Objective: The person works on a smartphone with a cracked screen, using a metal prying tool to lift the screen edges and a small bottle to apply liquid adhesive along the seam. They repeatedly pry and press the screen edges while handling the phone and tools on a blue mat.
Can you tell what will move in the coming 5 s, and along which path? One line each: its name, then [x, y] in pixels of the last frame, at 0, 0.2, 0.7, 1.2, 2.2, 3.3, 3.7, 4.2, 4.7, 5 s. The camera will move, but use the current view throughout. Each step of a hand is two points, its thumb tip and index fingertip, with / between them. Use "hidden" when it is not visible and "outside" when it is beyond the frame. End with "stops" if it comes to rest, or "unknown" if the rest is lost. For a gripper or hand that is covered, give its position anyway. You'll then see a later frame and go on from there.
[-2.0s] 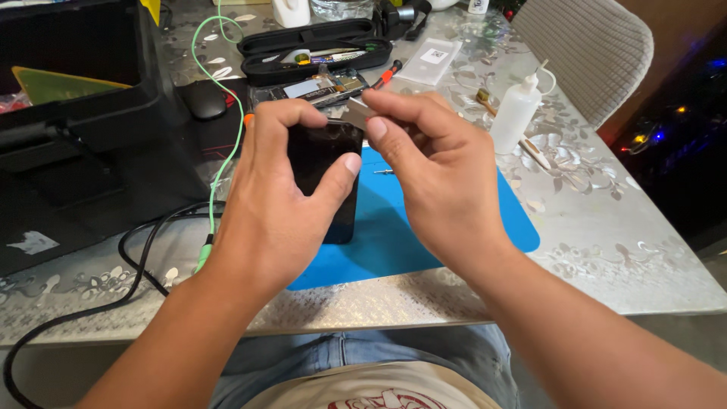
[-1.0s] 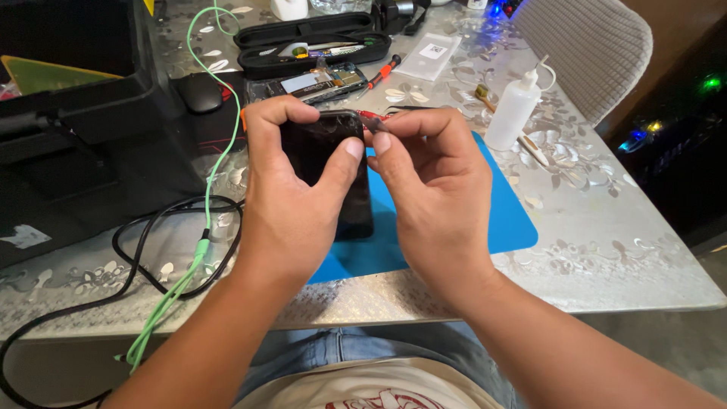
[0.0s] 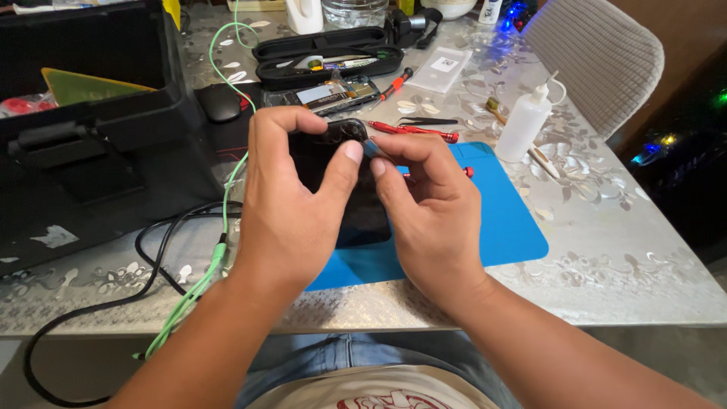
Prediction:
black smartphone with cracked screen: [343, 184] [343, 184] [337, 187] [333, 188] [321, 184] [342, 180] [336, 167] [345, 172] stops
thin metal prying blade: [370, 148] [366, 153] [368, 140] [363, 136] [339, 136] hidden hidden hidden hidden hidden
left hand: [351, 150]/[312, 124] [347, 148]/[313, 106] [345, 157]/[323, 116] [335, 153]/[330, 107] [320, 151]/[313, 121] [340, 146]/[337, 132] [311, 151]/[316, 126] [339, 169]/[349, 145] stops
right hand: [376, 166]/[378, 140] [375, 170]/[379, 152] [378, 155]/[384, 145] [368, 153]/[377, 143] [345, 156]/[352, 143] [403, 160]/[386, 157] [381, 162]/[375, 161] [384, 159]/[382, 158] [386, 159]/[380, 155] [387, 160]/[381, 152]

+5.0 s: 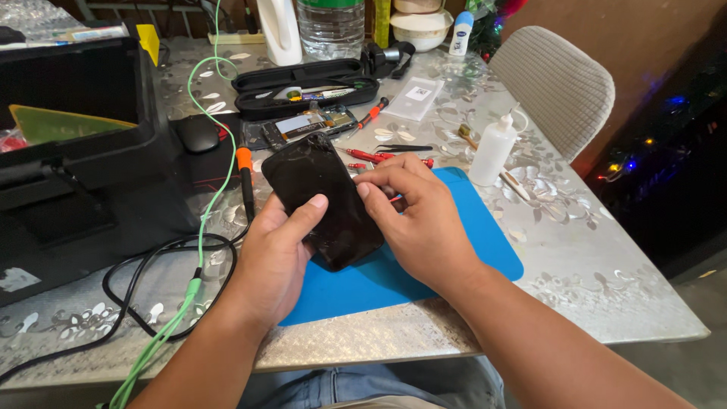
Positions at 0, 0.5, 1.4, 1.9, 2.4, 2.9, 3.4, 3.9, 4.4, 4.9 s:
black smartphone with cracked screen: [324, 202] [322, 202] [324, 204] [324, 203] [325, 205] [324, 204] [328, 198] [327, 206] [325, 211] [331, 222]
thin metal prying blade: hidden hidden hidden hidden hidden [364, 169] [364, 171] [359, 178] [357, 169] [337, 185]
left hand: [318, 200]/[327, 175] [317, 201]/[327, 177] [320, 201]/[329, 181] [317, 199]/[330, 179] [317, 201]/[329, 180] [317, 200]/[330, 178] [324, 206]/[332, 178] [317, 205]/[303, 178] [306, 193]/[307, 179] [322, 202]/[322, 183]
right hand: [362, 190]/[357, 183] [362, 191]/[357, 183] [362, 193]/[357, 184] [364, 193]/[355, 183] [368, 190]/[369, 181] [372, 183]/[367, 165] [368, 184]/[373, 173] [368, 186]/[369, 173] [369, 181]/[370, 165] [352, 200]/[352, 179]

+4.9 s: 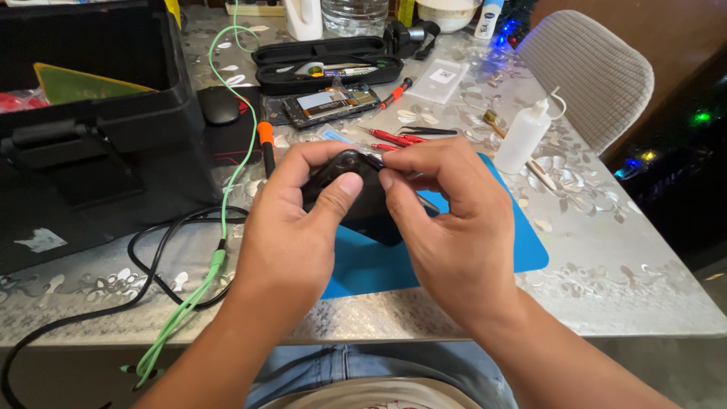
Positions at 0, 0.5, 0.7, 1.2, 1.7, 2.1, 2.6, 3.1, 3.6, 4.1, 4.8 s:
thin metal prying blade: [374, 161] [381, 164] [381, 164] [381, 167] [373, 158] [378, 155] [391, 170] [384, 179] [385, 179] [378, 169] [382, 170]
left hand: [356, 178]/[356, 159] [356, 170]/[354, 141] [363, 168]/[356, 141] [366, 167]/[358, 149] [364, 168]/[351, 149] [365, 167]/[355, 148] [370, 178]/[354, 145] [371, 174]/[354, 152] [369, 174]/[352, 155] stops
right hand: [388, 177]/[391, 156] [391, 183]/[397, 163] [391, 183]/[396, 163] [387, 183]/[400, 175] [390, 175]/[393, 166] [391, 166]/[389, 154] [404, 186]/[405, 172] [390, 197]/[396, 178] [393, 196]/[399, 176] [393, 186]/[391, 172] [395, 187]/[394, 169]

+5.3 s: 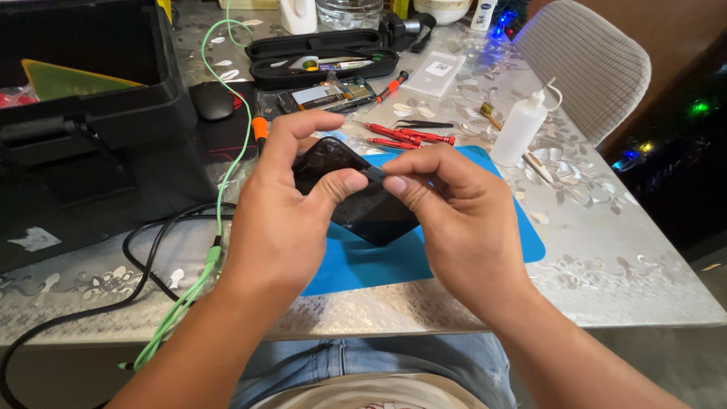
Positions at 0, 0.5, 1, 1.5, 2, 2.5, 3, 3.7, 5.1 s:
black smartphone with cracked screen: [358, 193] [358, 191] [359, 192] [358, 192] [359, 193] [358, 194] [349, 193] [348, 194] [367, 212]
thin metal prying blade: [376, 175] [383, 167] [381, 171] [376, 169] [375, 161] [379, 159] [385, 175] [387, 180] [376, 195]
left hand: [363, 175]/[339, 126] [361, 171]/[348, 127] [361, 173]/[348, 130] [361, 172]/[345, 134] [361, 174]/[345, 138] [362, 174]/[346, 135] [346, 171]/[323, 136] [346, 174]/[323, 140] [370, 208]/[347, 187]
right hand: [392, 185]/[390, 176] [395, 184]/[396, 171] [389, 189]/[392, 169] [385, 184]/[388, 168] [390, 173]/[386, 159] [396, 166]/[387, 150] [400, 192]/[400, 173] [404, 195]/[400, 176] [393, 204]/[396, 195]

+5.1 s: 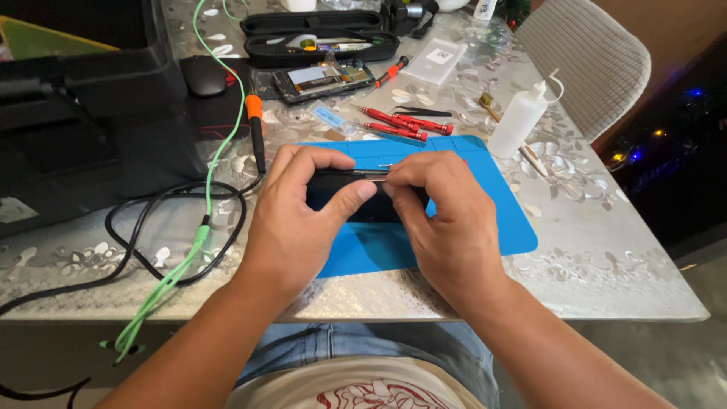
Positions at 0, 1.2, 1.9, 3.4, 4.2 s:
left hand: [369, 191]/[346, 169] [365, 188]/[345, 172] [357, 189]/[353, 169] [372, 191]/[360, 171] [378, 192]/[363, 173]
right hand: [393, 189]/[398, 179] [386, 190]/[384, 182] [392, 176]/[385, 169] [404, 192]/[402, 178] [408, 187]/[400, 176]

